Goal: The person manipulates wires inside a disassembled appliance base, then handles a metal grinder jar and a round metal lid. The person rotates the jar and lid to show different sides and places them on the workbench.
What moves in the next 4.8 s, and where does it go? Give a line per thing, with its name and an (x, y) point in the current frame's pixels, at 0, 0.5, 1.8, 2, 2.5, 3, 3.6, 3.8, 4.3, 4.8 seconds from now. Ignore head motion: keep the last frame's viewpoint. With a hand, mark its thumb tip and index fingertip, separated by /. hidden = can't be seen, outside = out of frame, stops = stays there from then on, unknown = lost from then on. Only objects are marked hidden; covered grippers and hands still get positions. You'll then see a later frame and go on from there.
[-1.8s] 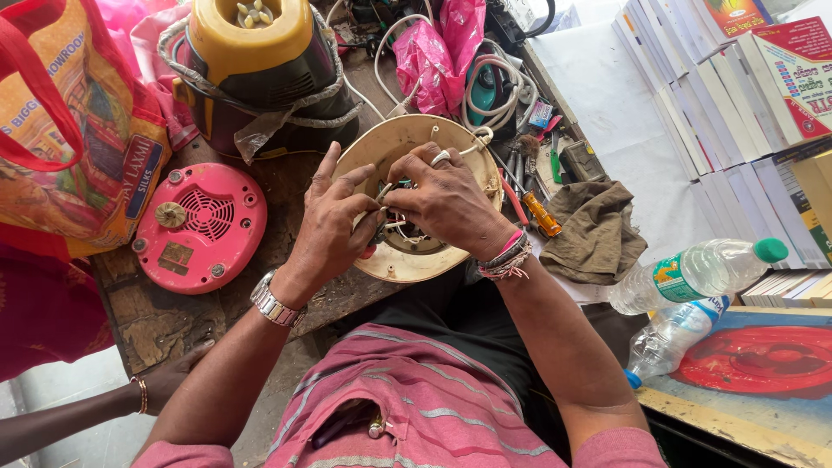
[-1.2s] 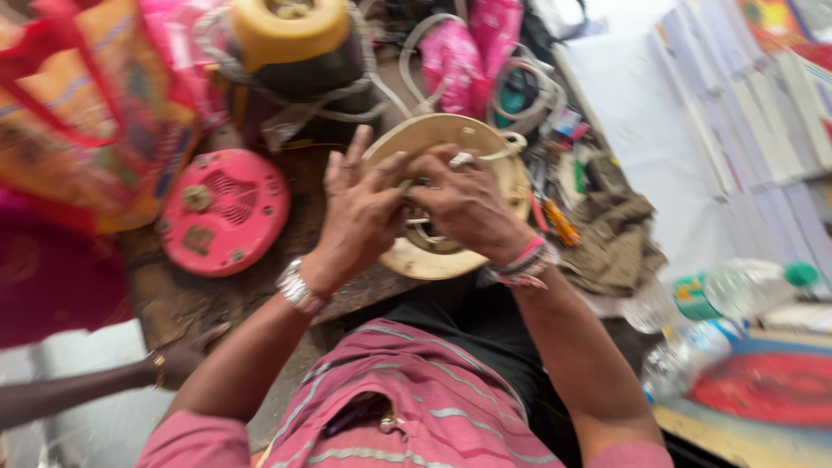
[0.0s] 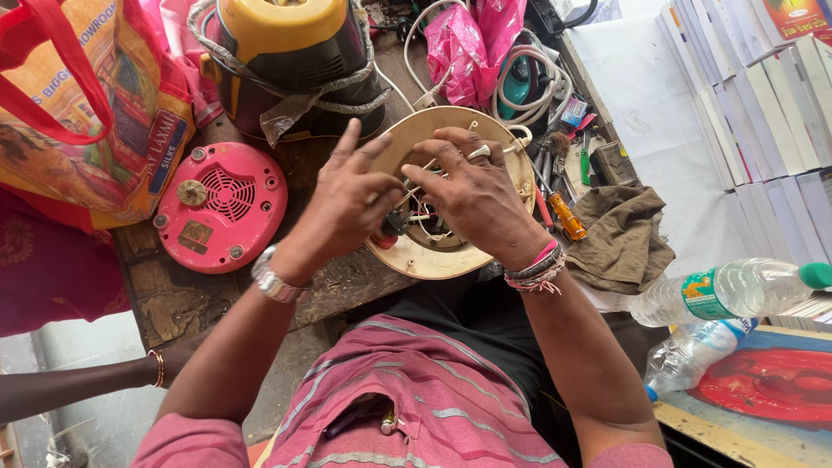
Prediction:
left hand: (400, 197)/(398, 190) (365, 211)/(387, 196) (381, 197)/(395, 193) (371, 210)/(402, 202) (379, 203)/(391, 199) (376, 221)/(395, 207) (391, 230)/(402, 206) (390, 193)/(387, 180) (401, 202)/(395, 190) (385, 204)/(403, 196)
right hand: (423, 201)/(407, 178) (419, 199)/(411, 198) (417, 192)/(413, 192) (416, 192)/(411, 190) (417, 188)/(414, 189) (415, 187)/(413, 188) (411, 186)/(409, 187) (412, 185)/(410, 186) (413, 189)/(409, 190) (412, 191)/(407, 193)

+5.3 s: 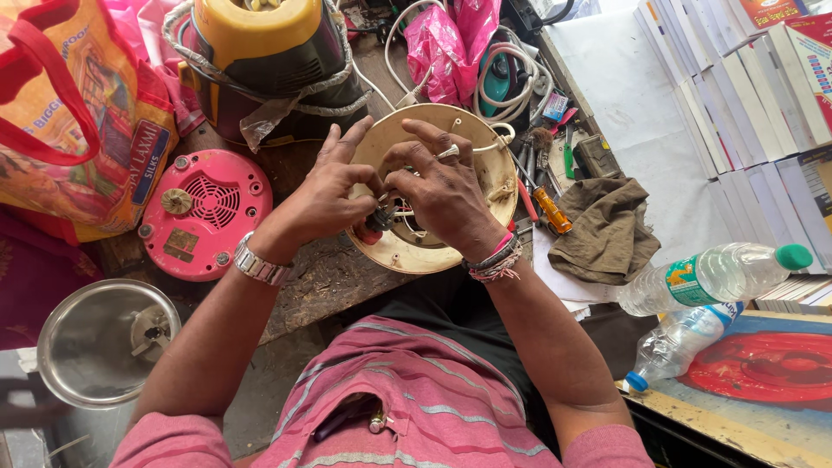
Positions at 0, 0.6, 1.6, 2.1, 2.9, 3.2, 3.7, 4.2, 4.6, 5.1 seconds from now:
left hand: (375, 205)/(386, 196) (384, 218)/(379, 211) (377, 190)/(384, 178) (376, 193)/(387, 184) (373, 193)/(366, 191) (372, 190)/(364, 189) (363, 190)/(369, 188) (369, 195)/(383, 187) (384, 194)/(376, 186) (369, 189)/(373, 182)
right hand: (396, 191)/(392, 193) (395, 183)/(395, 184) (391, 182)/(389, 181) stops

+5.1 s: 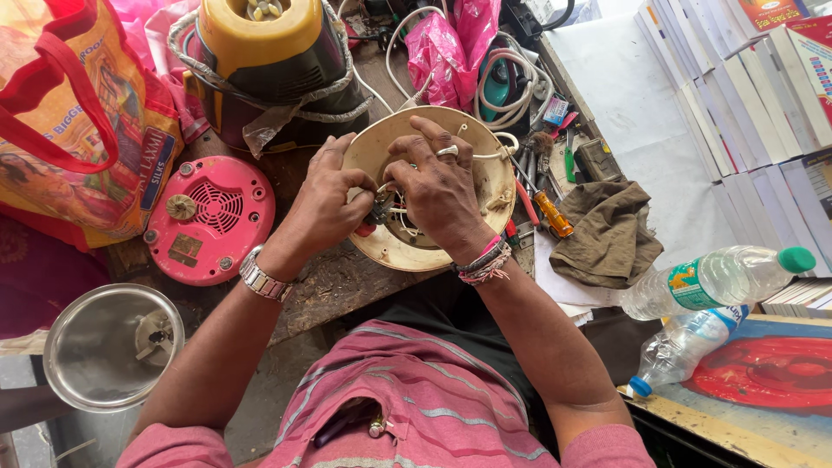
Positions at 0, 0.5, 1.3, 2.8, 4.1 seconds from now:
left hand: (370, 194)/(374, 187) (376, 208)/(374, 195) (373, 219)/(377, 198) (381, 195)/(393, 192) (376, 221)/(383, 189)

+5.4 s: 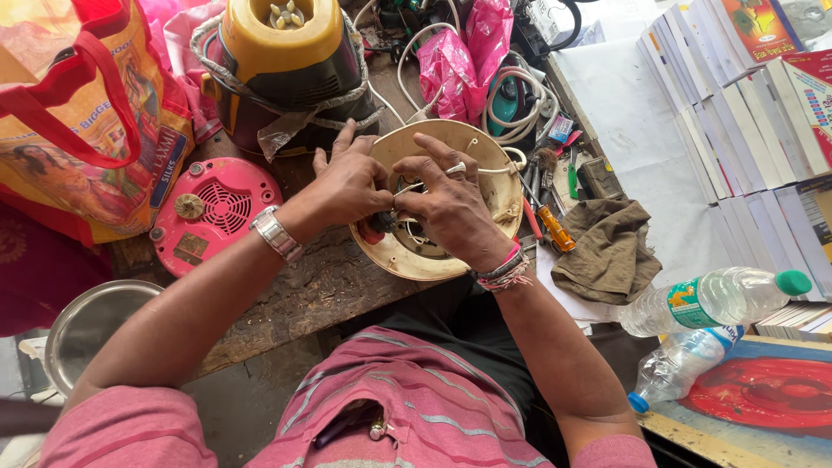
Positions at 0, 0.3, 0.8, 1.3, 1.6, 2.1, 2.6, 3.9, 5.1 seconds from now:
left hand: (399, 209)/(388, 200) (394, 202)/(381, 202) (389, 171)/(390, 163) (372, 192)/(375, 168) (361, 204)/(354, 181) (395, 265)/(373, 204) (400, 269)/(379, 204) stops
right hand: (412, 214)/(393, 208) (410, 219)/(402, 217) (418, 221)/(422, 213) (448, 176)/(453, 165) (444, 197)/(459, 176) (404, 220)/(412, 215) (417, 233)/(401, 231) (416, 240)/(412, 228) (408, 228)/(410, 241)

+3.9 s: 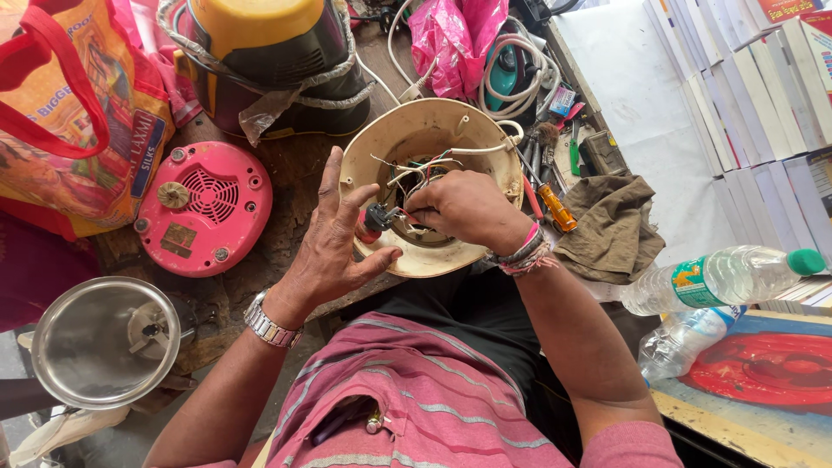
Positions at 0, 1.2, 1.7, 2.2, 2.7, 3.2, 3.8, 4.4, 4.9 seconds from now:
right hand: (412, 223)/(407, 210) (403, 211)/(406, 223) (401, 215)/(395, 217) (401, 217)/(391, 214) (408, 222)/(394, 215) (409, 219)/(395, 213) (402, 220)/(402, 215) (402, 223)/(400, 220) (405, 220)/(390, 213)

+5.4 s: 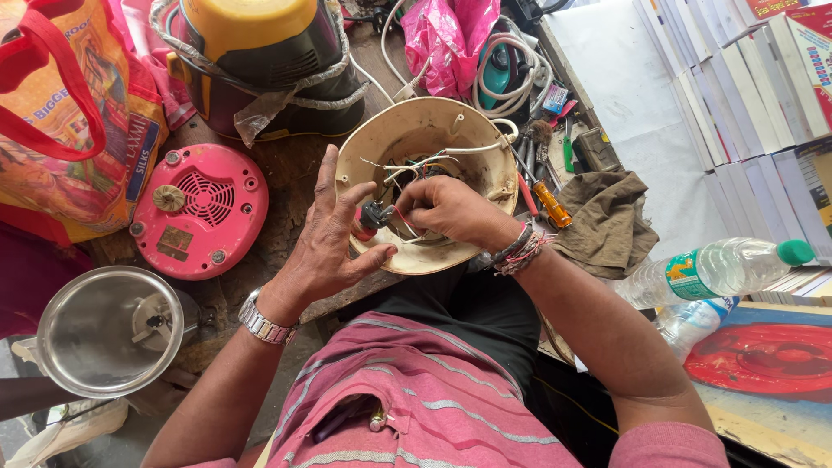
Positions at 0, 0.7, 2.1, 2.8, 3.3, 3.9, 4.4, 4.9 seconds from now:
right hand: (407, 222)/(393, 220) (400, 221)/(384, 214) (392, 220)/(391, 207) (388, 219)/(398, 208) (391, 214)/(383, 215) (394, 212)/(387, 203) (399, 210)/(391, 208) (416, 207)/(413, 199)

